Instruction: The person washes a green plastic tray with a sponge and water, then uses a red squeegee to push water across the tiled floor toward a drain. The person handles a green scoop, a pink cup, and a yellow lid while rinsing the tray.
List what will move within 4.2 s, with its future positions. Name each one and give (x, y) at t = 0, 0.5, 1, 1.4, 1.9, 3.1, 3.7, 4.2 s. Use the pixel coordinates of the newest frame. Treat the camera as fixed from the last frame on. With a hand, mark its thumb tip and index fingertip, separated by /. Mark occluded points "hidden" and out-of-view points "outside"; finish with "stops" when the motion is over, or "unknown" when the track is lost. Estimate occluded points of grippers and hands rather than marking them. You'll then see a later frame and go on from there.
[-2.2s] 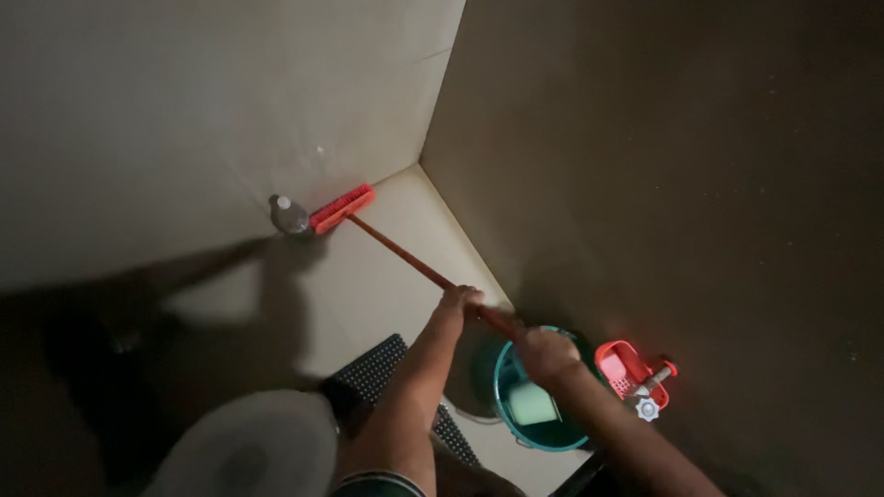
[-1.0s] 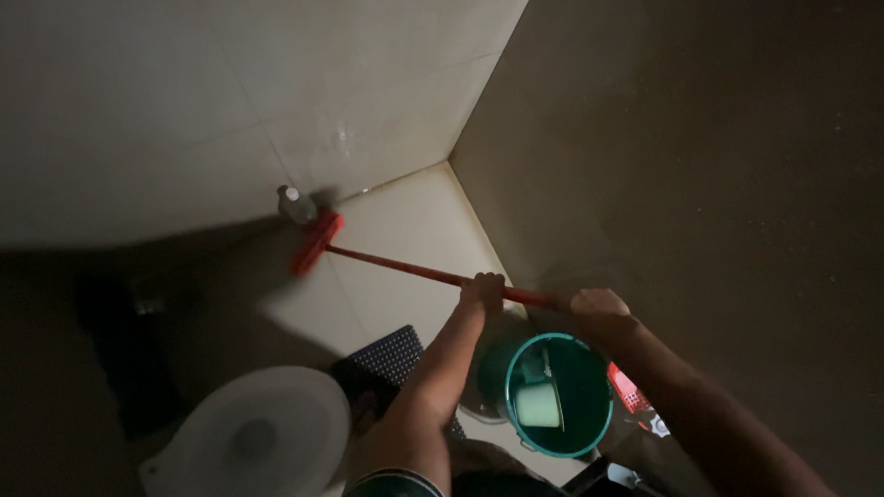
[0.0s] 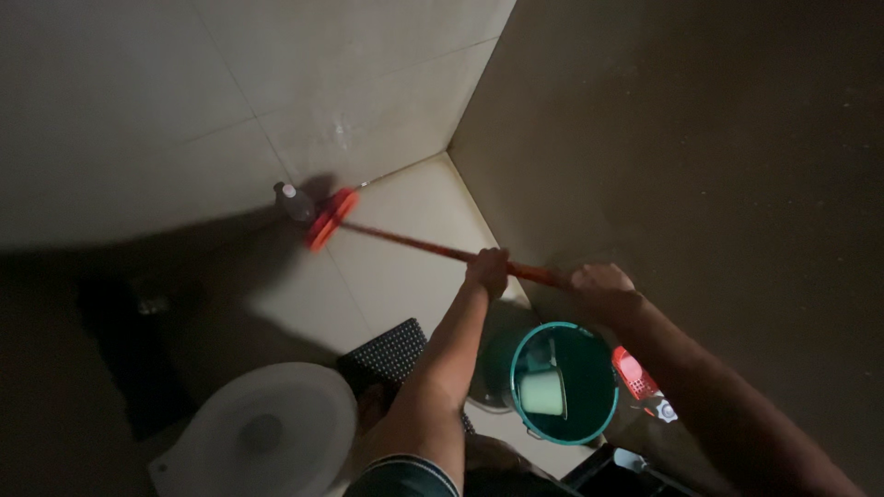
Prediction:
red long-handled floor squeegee: (437, 248) (418, 280) (432, 269) (417, 273) (400, 296) (373, 305) (334, 316) (304, 325)
clear plastic bottle with white cap: (294, 202) (294, 202) (294, 202) (294, 202) (294, 202) (217, 245) (168, 257) (122, 270)
left hand: (503, 271)/(504, 272) (499, 299)/(495, 296) (498, 304)/(504, 302) (486, 302)/(487, 298) (470, 321)/(470, 320) (447, 328)/(445, 323) (412, 338)/(406, 330) (380, 340)/(372, 332)
right hand: (572, 300)/(564, 279) (564, 324)/(576, 322) (549, 327)/(566, 332) (541, 338)/(555, 340) (538, 350)/(541, 343) (487, 327)/(491, 332) (448, 339)/(470, 350) (405, 343)/(398, 332)

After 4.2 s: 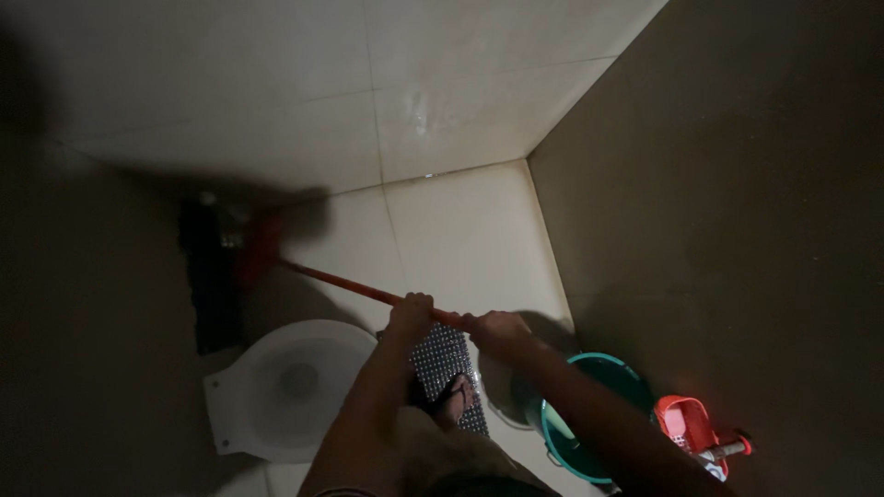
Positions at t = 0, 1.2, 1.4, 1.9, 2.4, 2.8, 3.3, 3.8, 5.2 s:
red long-handled floor squeegee: (366, 290) (488, 277) (536, 265) (493, 249) (462, 225) (313, 221) (360, 223) (496, 234) (500, 278)
clear plastic bottle with white cap: (221, 211) (195, 193) stops
left hand: (434, 317)/(428, 309) (559, 343)/(560, 336) (577, 337)/(577, 332) (502, 306)/(501, 272) (457, 310)/(443, 311) (273, 293)/(276, 308) (414, 304)/(393, 288) (446, 240)/(429, 254) (536, 264)/(502, 262)
right hand: (462, 328)/(455, 314) (590, 387)/(582, 369) (593, 376)/(591, 364) (510, 277)/(499, 274) (442, 260)/(442, 259) (289, 270)/(295, 266) (367, 269)/(366, 255) (460, 253)/(460, 229) (488, 256)/(490, 246)

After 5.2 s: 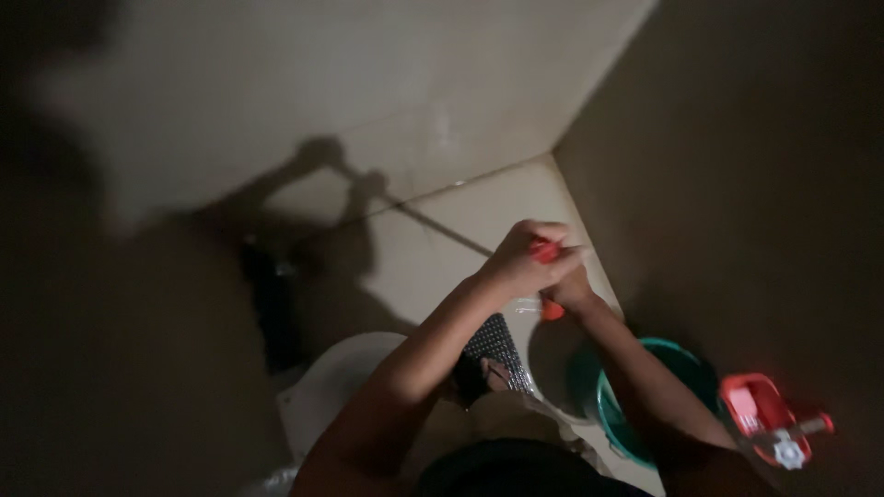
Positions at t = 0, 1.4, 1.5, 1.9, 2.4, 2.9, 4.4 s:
red long-handled floor squeegee: (548, 276) (472, 209) (470, 190) (557, 229) (391, 207) (482, 176) (439, 220)
left hand: (584, 254)/(552, 258) (504, 201)/(493, 201) (502, 184)/(488, 190) (513, 239)/(497, 246) (403, 185)/(391, 188) (521, 167)/(496, 172) (478, 211)/(443, 217)
right hand: (531, 259)/(530, 250) (425, 241)/(426, 222) (449, 230)/(453, 212) (497, 247)/(501, 236) (371, 219)/(372, 207) (437, 208)/(437, 190) (407, 228)/(398, 212)

